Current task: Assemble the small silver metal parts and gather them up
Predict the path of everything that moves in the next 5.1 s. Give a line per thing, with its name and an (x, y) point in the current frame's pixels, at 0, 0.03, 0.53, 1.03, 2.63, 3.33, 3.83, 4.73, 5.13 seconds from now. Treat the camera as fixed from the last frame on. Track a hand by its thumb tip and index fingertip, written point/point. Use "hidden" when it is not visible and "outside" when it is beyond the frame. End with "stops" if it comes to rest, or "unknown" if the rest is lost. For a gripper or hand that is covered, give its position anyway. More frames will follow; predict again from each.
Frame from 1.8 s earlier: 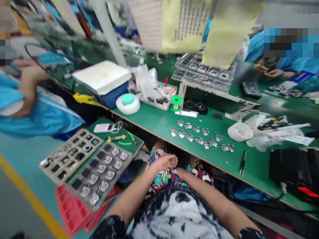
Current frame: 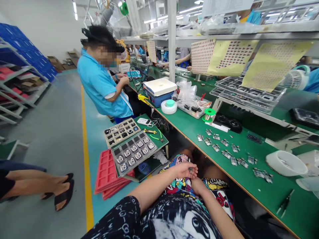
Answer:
small silver metal part: (191, 171) (191, 170) (188, 168) (190, 170) (200, 177) (231, 142) (248, 133) (250, 134) (252, 135)
left hand: (197, 167)/(197, 170) (197, 166)/(196, 170) (194, 163)/(193, 167) (196, 165)/(196, 169) (205, 175)/(206, 178) (238, 132)/(243, 142) (255, 120)/(264, 130) (255, 123)/(258, 133) (253, 131)/(251, 133)

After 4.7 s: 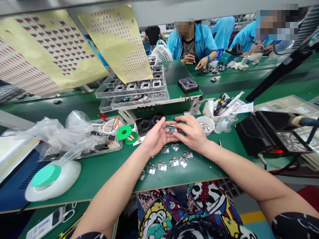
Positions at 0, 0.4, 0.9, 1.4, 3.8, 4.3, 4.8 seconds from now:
left hand: (166, 117)/(176, 123) (171, 126)/(172, 126) (174, 129)/(173, 126) (173, 129)/(171, 129) (173, 137)/(171, 134) (173, 138)/(171, 135) (172, 136)/(172, 139)

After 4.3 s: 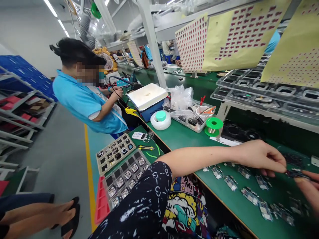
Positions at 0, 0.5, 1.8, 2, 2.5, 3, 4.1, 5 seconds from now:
small silver metal part: (295, 174) (292, 174) (295, 175) (295, 175) (280, 173) (274, 175) (283, 173) (290, 175)
left hand: (286, 178)/(283, 171) (281, 174)/(277, 176) (285, 172)/(282, 175) (285, 175)/(279, 175) (293, 163)/(284, 152) (278, 183)/(270, 177) (276, 174)/(272, 173) (288, 169)/(295, 172)

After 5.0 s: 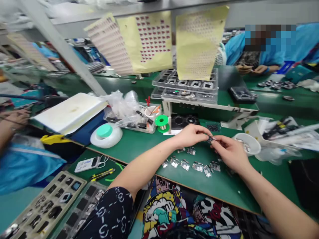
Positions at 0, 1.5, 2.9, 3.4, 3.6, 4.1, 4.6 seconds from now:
small silver metal part: (211, 140) (207, 142) (207, 142) (204, 148) (206, 147) (210, 144) (214, 141)
left hand: (208, 137)/(212, 137) (207, 142)/(206, 141) (207, 133)/(204, 131) (201, 127)/(196, 125) (199, 126)/(194, 126) (200, 117)/(193, 125) (210, 131)/(203, 136)
right hand: (210, 140)/(209, 141) (213, 143)/(209, 142) (212, 143)/(208, 142) (208, 148)/(204, 147) (206, 149)/(201, 146) (206, 147)/(200, 146) (216, 149)/(220, 152)

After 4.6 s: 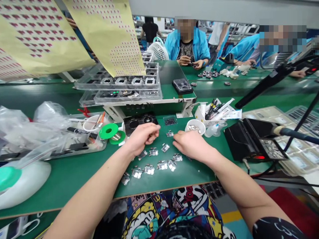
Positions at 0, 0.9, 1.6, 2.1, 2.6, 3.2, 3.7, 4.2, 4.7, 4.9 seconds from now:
small silver metal part: hidden (180, 146) (170, 136) (172, 136) (170, 139) (170, 137) (171, 139) (170, 137) (171, 138) (172, 135)
left hand: (162, 127)/(158, 133) (167, 141)/(165, 141) (170, 140)/(168, 142) (172, 138)/(171, 137) (170, 142)/(168, 141) (169, 142)/(167, 140) (169, 141)/(167, 142) (165, 137)/(166, 138) (167, 139)/(166, 140) (169, 137)/(165, 136)
right hand: (175, 141)/(178, 142) (182, 147)/(179, 144) (173, 138)/(172, 135) (171, 138)/(170, 136) (173, 138)/(170, 137) (173, 136)/(170, 134) (173, 136)/(170, 134) (173, 137)/(169, 134) (174, 135)/(171, 134) (175, 132)/(172, 130)

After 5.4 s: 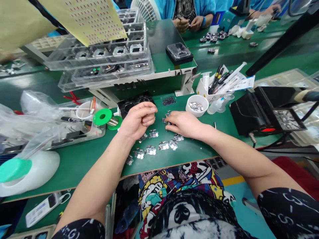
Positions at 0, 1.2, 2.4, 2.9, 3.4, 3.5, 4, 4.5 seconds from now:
small silver metal part: hidden hidden (165, 116) (166, 117) (167, 121) (166, 120) (170, 123) (169, 125)
left hand: (157, 112)/(155, 109) (163, 116)/(157, 118) (169, 120)/(165, 121) (174, 125)/(164, 126) (165, 116)/(165, 117) (165, 118)/(165, 117) (168, 123)/(166, 120) (168, 128)/(167, 127)
right hand: (166, 127)/(166, 123) (199, 129)/(200, 131) (166, 116)/(166, 116) (164, 118)/(166, 119) (167, 118)/(166, 117) (167, 119)/(167, 117) (169, 121)/(167, 118) (168, 123)/(166, 119)

